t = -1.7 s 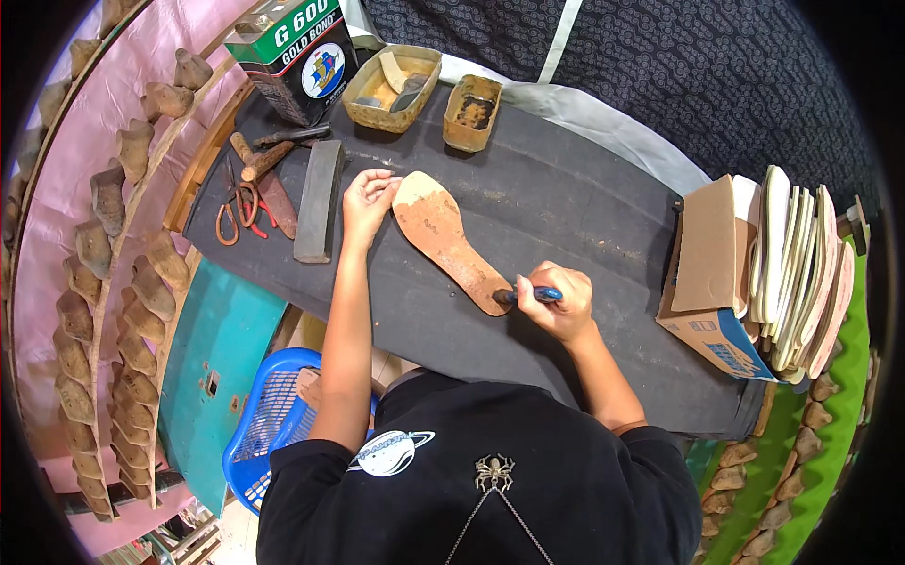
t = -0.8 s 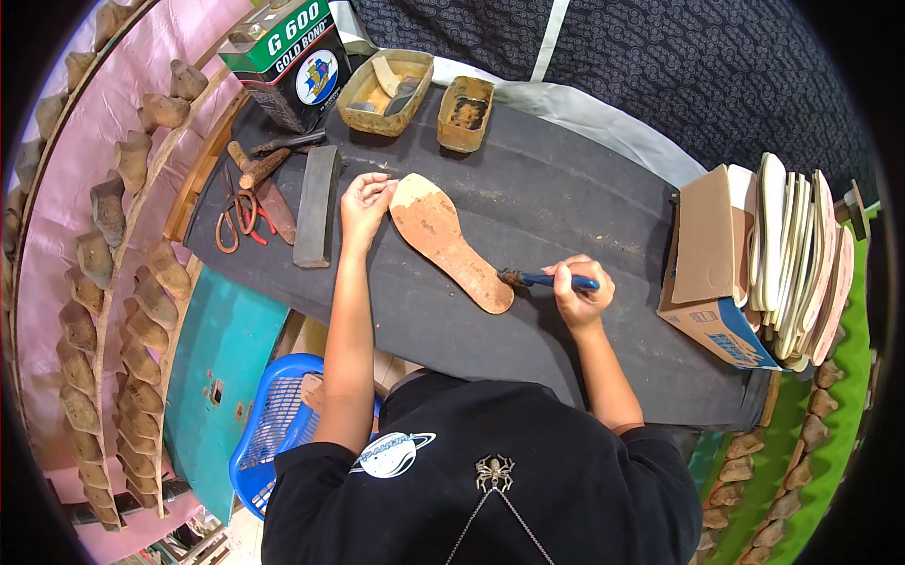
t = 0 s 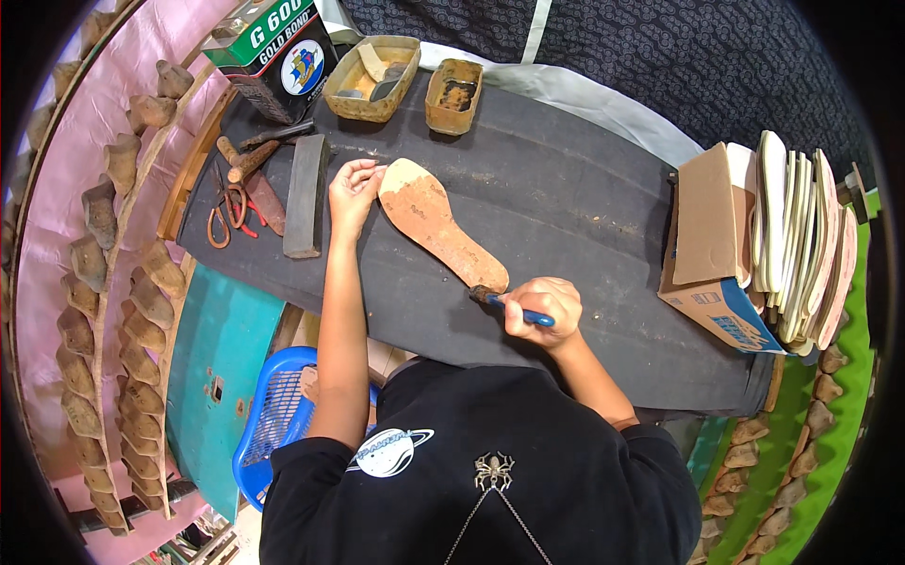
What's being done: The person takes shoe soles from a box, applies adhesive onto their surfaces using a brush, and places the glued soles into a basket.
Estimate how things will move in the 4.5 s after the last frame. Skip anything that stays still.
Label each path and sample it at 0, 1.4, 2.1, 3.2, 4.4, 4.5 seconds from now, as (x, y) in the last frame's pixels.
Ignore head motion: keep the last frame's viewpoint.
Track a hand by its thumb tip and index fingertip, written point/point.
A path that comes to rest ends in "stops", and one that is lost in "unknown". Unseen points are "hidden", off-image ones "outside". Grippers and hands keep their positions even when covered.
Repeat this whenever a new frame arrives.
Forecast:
tan shoe sole: (440, 232) (436, 227) (389, 264) (377, 469) (332, 400) (332, 399)
blue-handled glue brush: (511, 307) (458, 94) stops
left hand: (380, 173)/(373, 163) (378, 168)/(368, 158) (301, 188)/(279, 184) (290, 440)/(272, 442) (300, 409)/(314, 396) (300, 408)/(314, 395)
right hand: (507, 297)/(524, 305) (456, 105)/(466, 89) (467, 120)/(490, 76) (305, 408)/(304, 402) (312, 363)/(313, 359) (312, 362)/(313, 358)

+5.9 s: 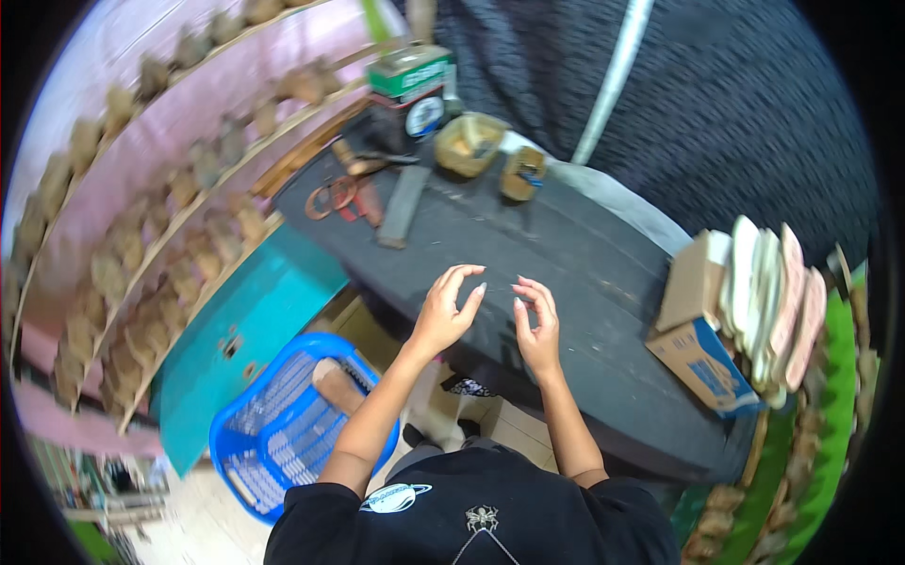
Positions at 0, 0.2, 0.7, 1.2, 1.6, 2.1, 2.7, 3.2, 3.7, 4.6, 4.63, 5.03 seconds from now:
pink shoe sole with red print: (786, 294) (786, 294) (786, 294) (794, 294) (801, 297) (759, 277) (551, 256) (498, 252) stops
blue-handled glue brush: (530, 177) (530, 177) (530, 177) (530, 177) (530, 177) (530, 177) (530, 177) (530, 177) (531, 182) (544, 177) (544, 175) (516, 225)
left hand: (481, 290)/(479, 271) (588, 296)/(591, 278) (727, 346)/(734, 332) (751, 322)/(757, 304) (756, 304)/(755, 286) (695, 201)/(730, 229) (455, 222)/(494, 220) (417, 235)/(451, 237) (420, 238)/(454, 236) (434, 243)/(451, 237) stops
right hand: (522, 302)/(520, 289) (627, 317)/(631, 304) (753, 370)/(763, 365) (763, 334)/(785, 336) (773, 334)/(796, 336) (718, 355)/(746, 355) (588, 323)/(602, 292) (544, 304)/(546, 267) (527, 198)/(532, 179) (545, 184)/(547, 176) (547, 185)/(549, 176) (531, 242)/(531, 233)

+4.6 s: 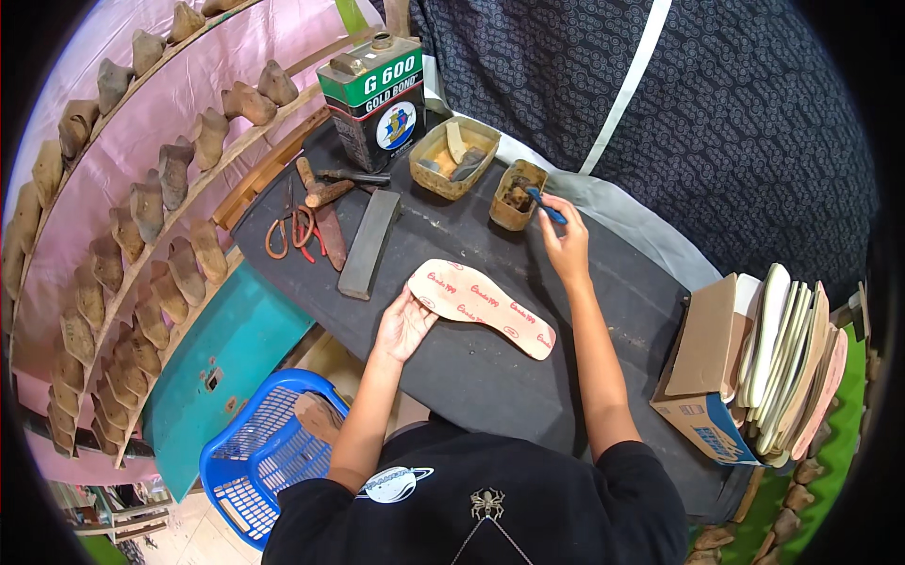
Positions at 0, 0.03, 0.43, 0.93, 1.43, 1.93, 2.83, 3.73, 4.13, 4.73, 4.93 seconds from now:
blue-handled glue brush: (542, 205) (542, 201) (503, 277) (476, 312) (471, 308) (470, 315) (514, 314) (489, 300) (500, 293) stops
right hand: (543, 214)/(546, 203) (545, 214)/(548, 204) (521, 299)/(521, 288) (493, 333)/(491, 323) (491, 327)/(489, 316) (490, 331)/(488, 322) (529, 322)/(529, 314) (506, 312)/(508, 303) (521, 299)/(524, 290) (530, 293)/(528, 284) (522, 294)/(518, 286)

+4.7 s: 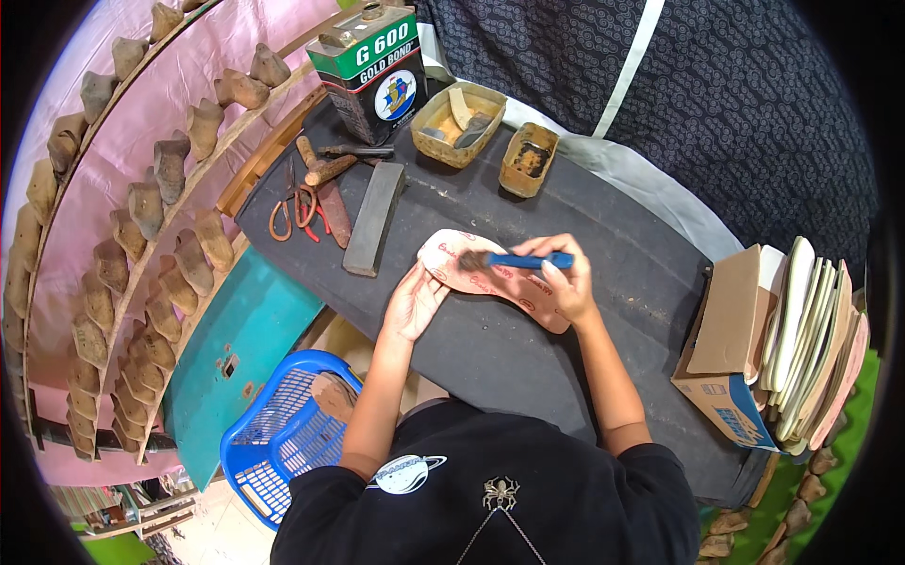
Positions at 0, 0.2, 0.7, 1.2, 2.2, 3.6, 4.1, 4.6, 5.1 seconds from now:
blue-handled glue brush: (515, 261) (508, 261) (506, 252) (572, 212) (570, 170) (564, 259) (530, 245) (535, 241) (564, 266)
right hand: (543, 264)/(541, 254) (535, 265)/(531, 257) (539, 248)/(533, 246) (617, 206)/(600, 207) (590, 179)/(585, 172) (610, 235)/(590, 244) (573, 232)/(560, 237) (584, 231)/(568, 234) (622, 239)/(599, 246)

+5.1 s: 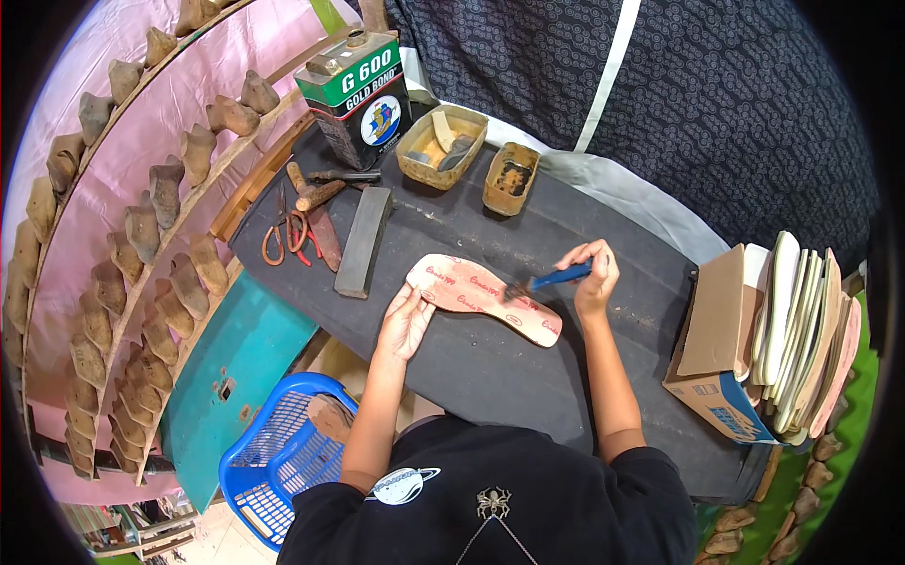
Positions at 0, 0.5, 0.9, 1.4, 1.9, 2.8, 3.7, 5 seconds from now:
blue-handled glue brush: (547, 280) (566, 299) (518, 304) (513, 313) (520, 303) (553, 326) (526, 173) (561, 265)
right hand: (601, 250)/(581, 258) (602, 270)/(587, 278) (540, 302)/(537, 297) (540, 307)/(537, 306) (551, 291)/(545, 293) (575, 316)/(575, 319) (543, 166)/(544, 167) (623, 247)/(606, 257)

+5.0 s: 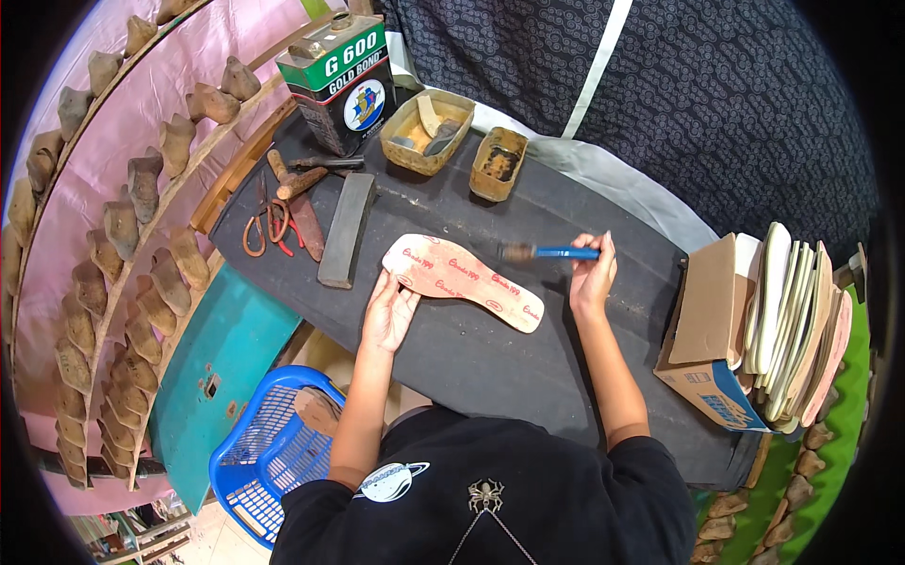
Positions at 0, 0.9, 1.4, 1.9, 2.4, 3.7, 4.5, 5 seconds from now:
blue-handled glue brush: (552, 253) (555, 311) (570, 329) (575, 317) (581, 316) (589, 298) (571, 269) (567, 276)
right hand: (615, 235)/(598, 245) (596, 298)/(587, 305) (607, 314)/(597, 320) (621, 300)/(607, 309) (599, 299)/(620, 296) (611, 280)/(625, 282) (580, 242)/(589, 236) (585, 252)/(597, 251)

